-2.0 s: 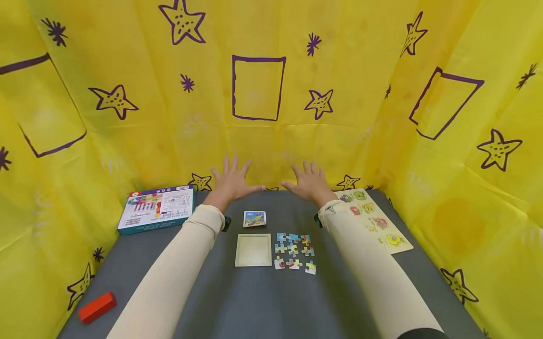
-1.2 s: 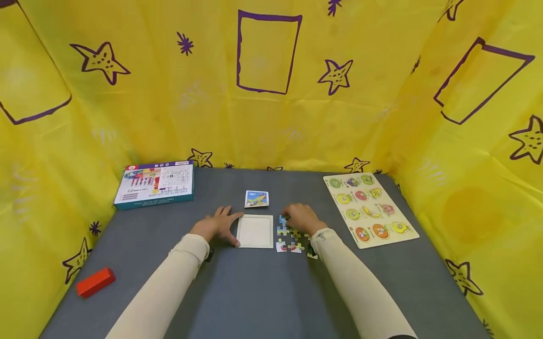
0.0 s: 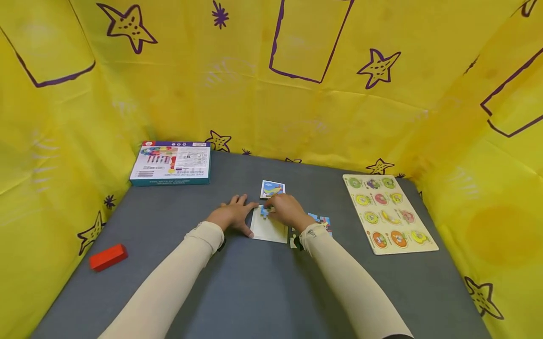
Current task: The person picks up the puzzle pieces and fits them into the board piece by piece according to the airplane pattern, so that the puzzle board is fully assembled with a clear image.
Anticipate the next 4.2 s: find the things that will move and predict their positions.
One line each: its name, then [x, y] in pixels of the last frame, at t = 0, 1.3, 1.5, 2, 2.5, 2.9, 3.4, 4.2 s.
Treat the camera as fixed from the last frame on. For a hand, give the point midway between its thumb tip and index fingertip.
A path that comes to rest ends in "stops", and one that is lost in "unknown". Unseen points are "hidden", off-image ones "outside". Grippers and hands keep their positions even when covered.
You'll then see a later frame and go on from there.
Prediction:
blue sky edge puzzle piece: [313, 218] hidden hidden [310, 218] [306, 215] [285, 215] [270, 216] [270, 216]
right hand: [263, 212] [276, 213] [291, 214] [310, 219] [305, 217] [283, 216] [267, 218] [266, 218]

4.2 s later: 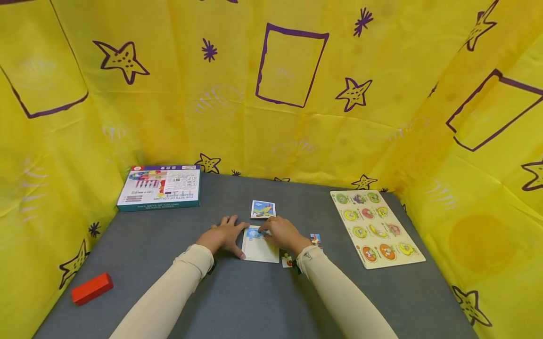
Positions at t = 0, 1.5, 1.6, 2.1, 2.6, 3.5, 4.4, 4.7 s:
airplane tail corner puzzle piece: [316, 238] [316, 238] [315, 238] [315, 238] [315, 238] [312, 238] [273, 238] [271, 238]
right hand: [257, 236] [314, 244] [313, 244] [309, 240] [309, 239] [306, 238] [267, 240] [266, 240]

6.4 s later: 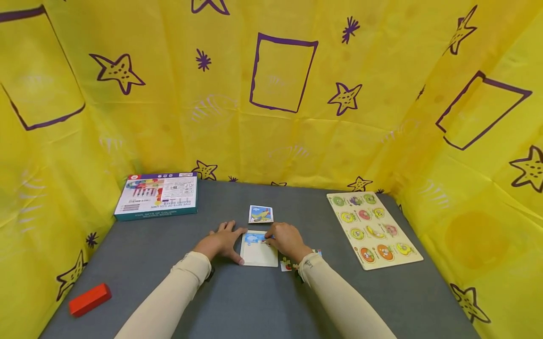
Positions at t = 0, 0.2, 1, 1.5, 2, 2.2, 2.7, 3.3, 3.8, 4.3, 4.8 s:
airplane nose edge puzzle piece: hidden hidden [288, 248] [287, 246] [267, 248] [255, 249] [249, 247] stops
right hand: [261, 242] [261, 242] [285, 251] [284, 248] [265, 247] [252, 249] [246, 251] [246, 250] [262, 244] [298, 248] [299, 253]

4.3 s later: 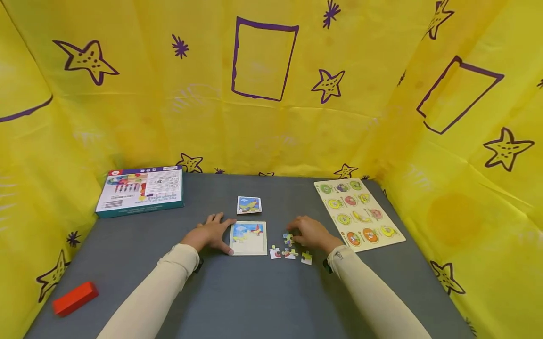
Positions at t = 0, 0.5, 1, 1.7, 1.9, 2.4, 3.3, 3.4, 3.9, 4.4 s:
yellow fuselage puzzle piece: [288, 239] [289, 240] [281, 236] [250, 240] stops
right hand: [286, 237] [287, 242] [279, 236] [247, 237] [247, 238] [246, 240] [271, 236] [280, 235] [301, 242] [293, 240]

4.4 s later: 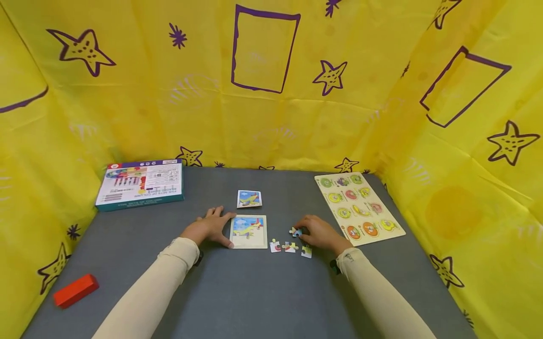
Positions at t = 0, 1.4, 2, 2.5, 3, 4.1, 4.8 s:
blue and yellow edge puzzle piece: [296, 232] [257, 232] stops
white and red corner puzzle piece: [276, 246] [276, 246] [274, 247] [275, 246] [270, 242] [237, 241] [237, 241]
right hand: [293, 234] [254, 234] [265, 240] [270, 248] [265, 243] [232, 242] [231, 243]

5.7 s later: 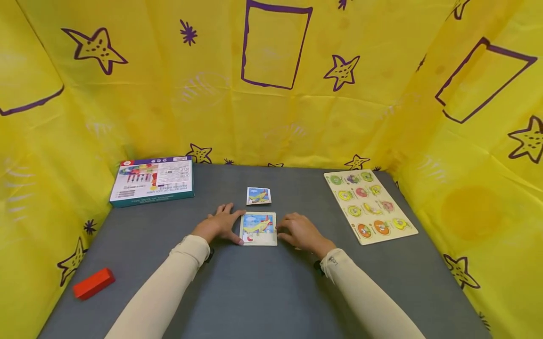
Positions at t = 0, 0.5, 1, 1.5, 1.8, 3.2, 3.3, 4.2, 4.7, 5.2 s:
white, red and yellow edge puzzle piece: hidden [300, 245] [292, 239] [260, 237] stops
yellow wingtip corner puzzle piece: hidden hidden hidden hidden hidden hidden hidden [315, 247] [283, 235] [267, 235]
right hand: [273, 235] [300, 247] [291, 242] [257, 239] [253, 240] [284, 237] [295, 239] [309, 248] [279, 238] [264, 238]

